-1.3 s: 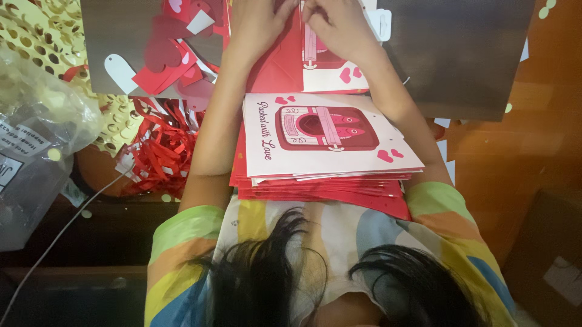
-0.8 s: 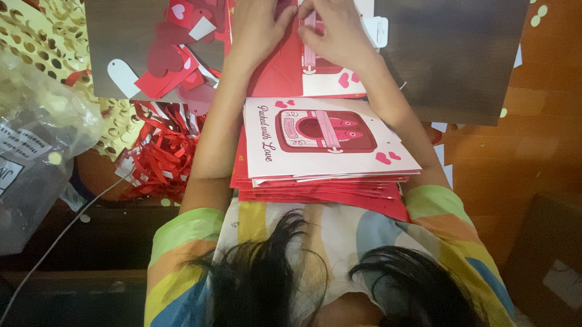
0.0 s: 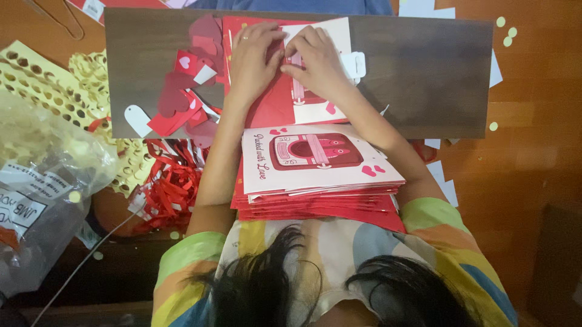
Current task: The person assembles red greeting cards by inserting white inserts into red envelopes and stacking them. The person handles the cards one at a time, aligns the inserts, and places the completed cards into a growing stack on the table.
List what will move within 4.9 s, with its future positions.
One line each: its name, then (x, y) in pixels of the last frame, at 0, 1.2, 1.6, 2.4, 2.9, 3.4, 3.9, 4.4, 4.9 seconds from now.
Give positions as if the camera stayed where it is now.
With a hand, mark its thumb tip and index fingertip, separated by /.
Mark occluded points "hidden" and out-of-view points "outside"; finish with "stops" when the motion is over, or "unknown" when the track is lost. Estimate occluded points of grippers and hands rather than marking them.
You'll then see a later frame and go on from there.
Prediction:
white and red gift bag: (293, 74) (291, 74) (291, 74) (298, 78) (317, 157) (311, 154) (295, 140) hidden hidden
stack of red folded gift bags: (318, 186) (318, 186) (318, 186) (318, 186) (318, 186) (315, 191) (309, 166) (323, 95) (320, 92)
left hand: (281, 53)/(281, 33) (282, 51)/(281, 37) (280, 51)/(283, 37) (277, 45)/(281, 28) (257, 55)/(291, 56) (288, 59)/(296, 68) (278, 56)/(293, 58) (221, 39)/(262, 31) (272, 63)/(225, 16)
right hand: (286, 71)/(292, 55) (293, 61)/(290, 40) (289, 59)/(293, 25) (304, 50)/(301, 17) (339, 164)/(307, 130) (340, 225)/(285, 192) (320, 183)/(293, 142) (355, 86)/(345, 24) (314, 63)/(311, 13)

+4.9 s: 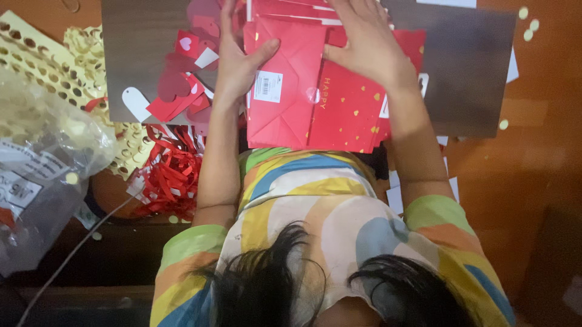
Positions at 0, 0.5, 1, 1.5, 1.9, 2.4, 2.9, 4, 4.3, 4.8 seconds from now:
stack of red folded gift bags: (329, 80) (325, 80) (318, 68) stops
bunch of red and white ribbons: (169, 177) (169, 177) (169, 177) (169, 177) (169, 177) (184, 185) (197, 155) (204, 150) (180, 149) (120, 158)
left hand: (282, 47)/outside (248, 65)/(218, 24) (225, 84)/(162, 58) (218, 82)/(149, 57) (164, 116)/(118, 115) (201, 135)/(170, 131) (174, 133)/(173, 131) (194, 144)/(191, 142) (168, 145)/(165, 142) (150, 149)/(144, 128)
right hand: (326, 49)/outside (255, 49)/(233, 23) (222, 82)/(192, 53) (195, 65)/(156, 43) (179, 103)/(142, 85) (175, 141)/(144, 136) (171, 131)/(142, 124) (188, 149)/(160, 140) (177, 155)/(134, 135) (159, 180)/(101, 110)

